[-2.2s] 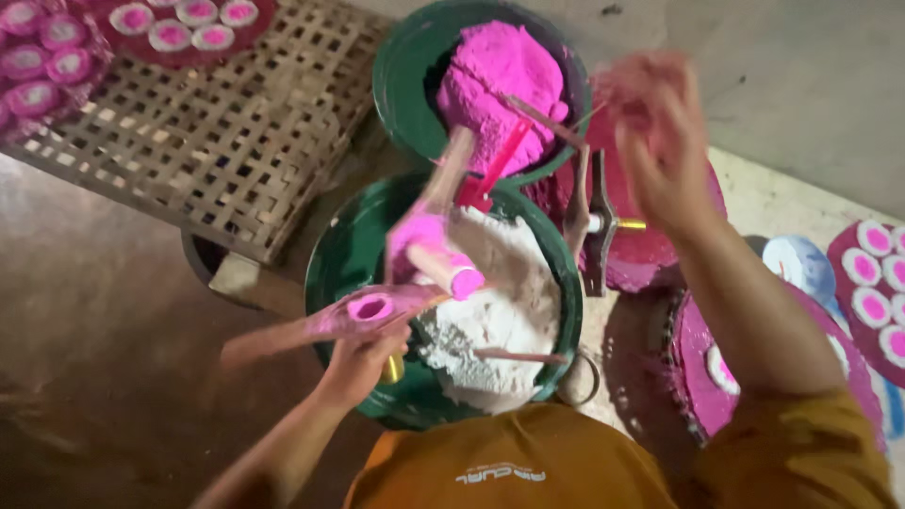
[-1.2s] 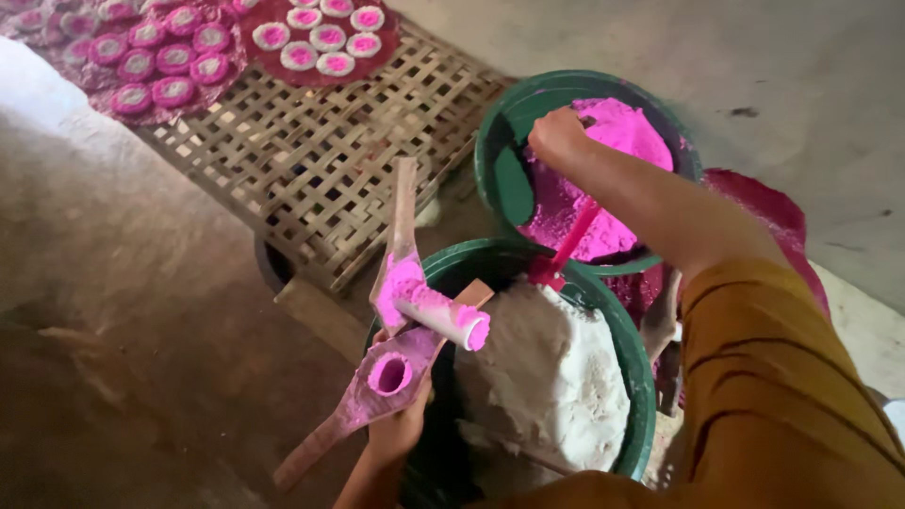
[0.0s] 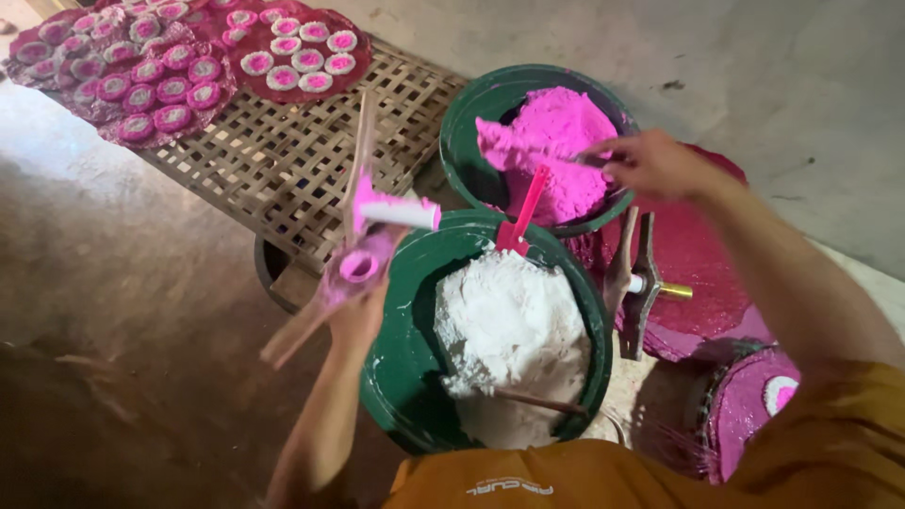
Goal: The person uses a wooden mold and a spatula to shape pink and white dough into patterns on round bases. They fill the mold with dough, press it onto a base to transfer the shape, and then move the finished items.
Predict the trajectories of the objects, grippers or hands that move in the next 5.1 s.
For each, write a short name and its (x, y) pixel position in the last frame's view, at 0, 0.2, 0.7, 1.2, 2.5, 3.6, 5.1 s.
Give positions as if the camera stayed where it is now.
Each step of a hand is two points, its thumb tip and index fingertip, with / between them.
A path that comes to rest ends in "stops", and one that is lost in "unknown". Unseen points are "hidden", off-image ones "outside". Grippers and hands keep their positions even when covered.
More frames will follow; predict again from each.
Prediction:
wooden dough press with brass nozzle, stained pink: (359, 247) (386, 202) (451, 244) (441, 254) (438, 255) (438, 264) (425, 213)
wooden spatula for pink dough: (559, 153) (569, 121) (534, 227) (495, 268) (499, 262) (493, 287) (504, 284)
left hand: (386, 263)/(375, 251) (410, 214)/(400, 197) (466, 265)/(451, 216) (442, 277)/(437, 241) (443, 268)/(430, 227) (444, 290)/(439, 244) (443, 236)/(404, 182)
right hand: (609, 175)/(586, 156) (632, 151)/(608, 129) (580, 249)/(555, 233) (559, 292)/(507, 263) (545, 282)/(528, 267) (549, 313)/(514, 283) (513, 299)/(502, 262)

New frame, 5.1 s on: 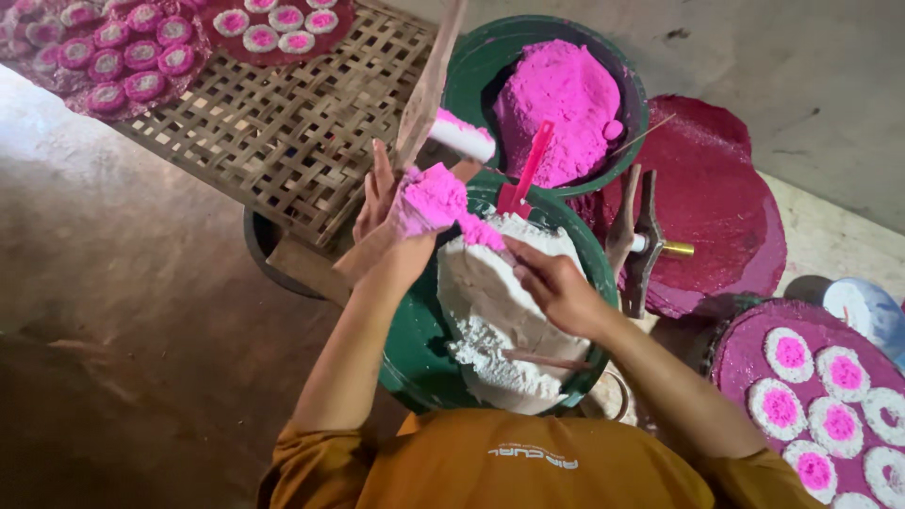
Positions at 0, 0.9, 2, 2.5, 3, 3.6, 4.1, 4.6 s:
wooden dough press with brass nozzle, stained pink: (421, 184) (582, 261) outside outside outside outside outside outside
wooden spatula for pink dough: (506, 254) hidden (660, 155) stops
round woven-rim tray with pink mesh: (820, 410) (820, 410) outside outside (852, 407) stops
pink mesh sheet with eight dough rounds: (831, 417) (831, 417) outside outside (859, 410) stops
left hand: (441, 208)/(396, 151) (527, 322)/(552, 288) (768, 415)/(794, 347) (729, 405)/(726, 357) outside (887, 374)/outside (809, 332)/(851, 343) outside
right hand: (517, 270)/(505, 232) (676, 198)/(681, 89) outside outside outside outside outside outside

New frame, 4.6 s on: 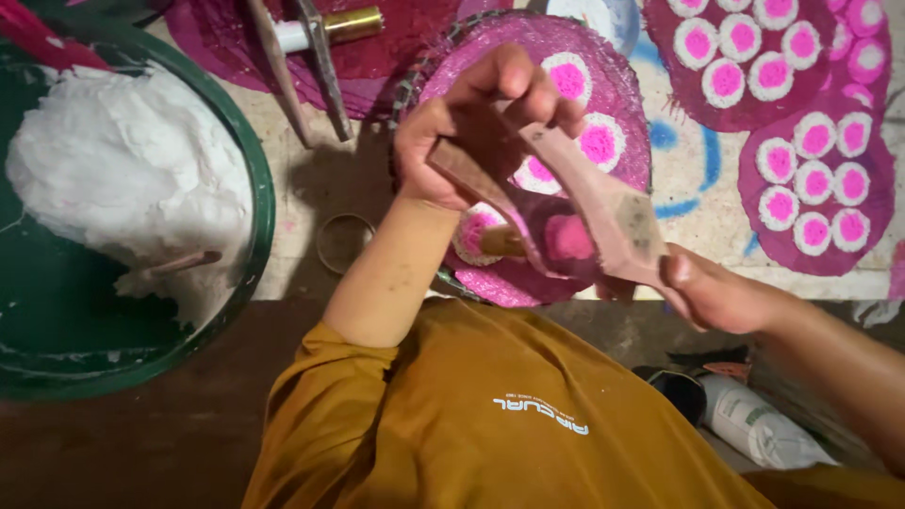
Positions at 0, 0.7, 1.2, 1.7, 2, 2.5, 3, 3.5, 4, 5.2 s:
wooden dough press with brass nozzle, stained pink: (587, 226) (614, 229) (688, 216) (675, 196) (630, 147) outside outside stops
pink mesh sheet with eight dough rounds: (534, 163) (534, 163) (534, 163) (534, 163) (534, 163) (534, 163) (534, 163) (521, 188) (512, 182) (697, 193)
left hand: (450, 123)/(500, 106) (523, 96)/(563, 108) (612, 64)/(662, 74) (616, 57)/(650, 71) outside (324, 227)/(345, 221) (363, 211)/(373, 187) (400, 203)/(390, 157) (417, 173)/(409, 167) (687, 140)/(717, 120)
right hand: (676, 257)/(613, 285) (674, 261)/(640, 295) (765, 249)/(704, 278) (732, 223)/(694, 268) (729, 183)/(646, 205) outside (611, 100)/(619, 77) (624, 192)/(632, 176) (631, 172)/(636, 169) (845, 242)/(863, 236)

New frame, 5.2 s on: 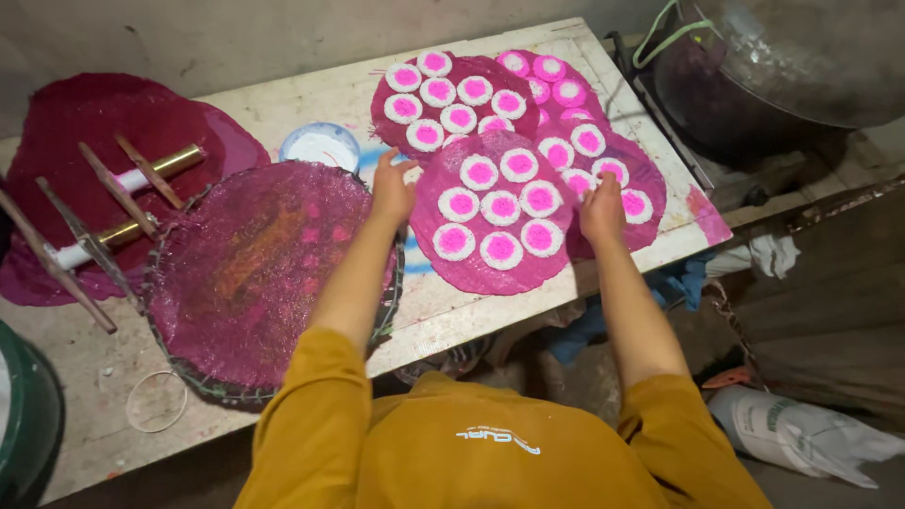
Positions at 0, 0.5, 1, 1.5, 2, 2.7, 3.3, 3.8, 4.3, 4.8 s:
wooden dough press with brass nozzle, stained pink: (137, 178) (137, 178) (140, 184) (144, 136) (263, 245) (247, 286) (246, 270) (306, 250) (374, 203) (345, 221)
round woven-rim tray with pink mesh: (271, 280) (272, 286) (216, 293) stops
thin white ring mold: (157, 402) (157, 402) (157, 402) (107, 378) (125, 336) (125, 336) (125, 336) (125, 336) (152, 312) (146, 268)
left hand: (410, 182)/(417, 159) (166, 354)/(150, 336) (151, 414)/(133, 415) (97, 382)/(86, 385) outside/(17, 249) outside/(0, 297) outside/(14, 280) (85, 285)/(119, 264) (202, 339)/(136, 273) (143, 254)/(146, 205)
right hand: (586, 186)/(596, 175) (391, 259)/(383, 237) (102, 269)/(80, 222) (74, 177)/(95, 170) (188, 284)/(217, 317) (167, 300)/(238, 317) (146, 295)/(208, 288) (248, 257)/(290, 277) (314, 232)/(311, 259) (304, 238)/(316, 276)

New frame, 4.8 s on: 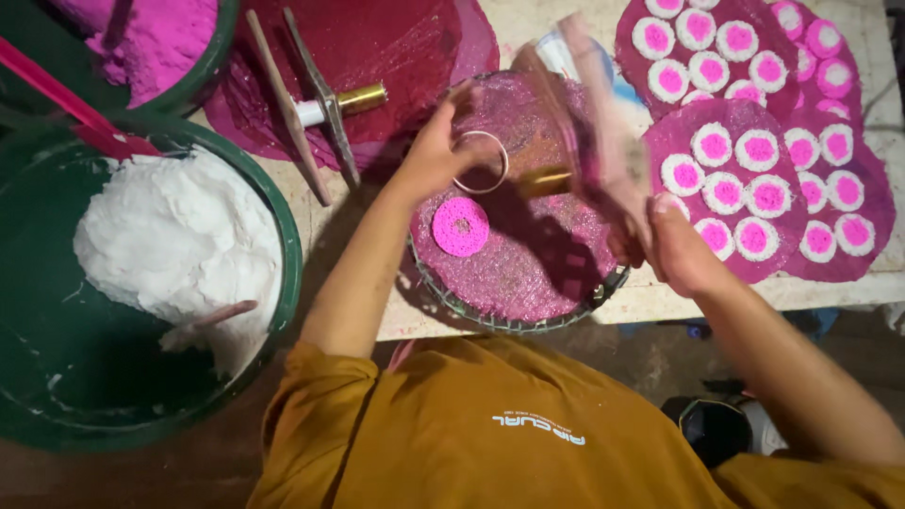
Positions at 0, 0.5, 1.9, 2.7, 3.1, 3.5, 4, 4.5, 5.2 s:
wooden dough press with brass nozzle, stained pink: (597, 163) (483, 129) (547, 93) (711, 195) (498, 415) (411, 500) (442, 319) (462, 292) (64, 337)
thin white ring mold: (478, 161) (478, 169) (473, 158) (518, 112) (517, 122) stops
left hand: (487, 147)/(475, 86) (323, 55)/(375, 76) (470, 131)/(448, 95) (564, 167)/(546, 59) (541, 400)/(566, 388) (387, 480)/(388, 452) (392, 367)/(427, 362) (473, 357)/(482, 342) (125, 375)/(122, 350)
right hand: (652, 191)/(616, 227) (534, 132)/(546, 172) (602, 106)/(591, 143) (713, 256)/(670, 257) (594, 461)/(625, 379) outside/(503, 491) (594, 271)/(594, 266) (579, 370)/(595, 357) (282, 114)/(261, 110)

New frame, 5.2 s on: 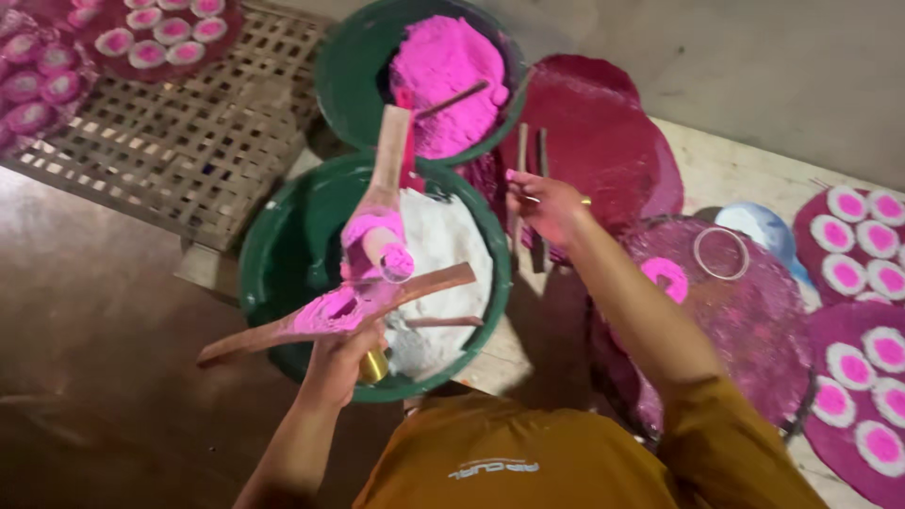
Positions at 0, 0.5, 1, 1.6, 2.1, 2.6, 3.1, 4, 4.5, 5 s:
wooden dough press with brass nozzle, stained pink: (356, 286) (252, 219) (184, 158) (296, 216) (265, 184) (257, 166) (262, 171) (293, 242) (279, 230) (268, 234)
wooden spatula for pink dough: (452, 99) (418, 89) (435, 53) (325, 213) (317, 221) (330, 257) (353, 242) (384, 234) (329, 208) (322, 216)
left hand: (378, 332)/(383, 312) (283, 256)/(283, 245) (220, 168)/(222, 161) (308, 232)/(302, 192) (290, 202)/(286, 183) (285, 190)/(260, 146) (281, 189)/(239, 135) (323, 268)/(303, 208) (301, 260)/(287, 203) (293, 245)/(284, 209)
right hand: (534, 186)/(517, 178) (439, 93)/(431, 76) (461, 72)/(451, 61) (356, 229)/(328, 209) (357, 252)/(312, 212) (360, 269)/(348, 237) (376, 265)/(365, 236) (325, 256)/(310, 237) (354, 218)/(329, 208) (365, 234)/(346, 215)

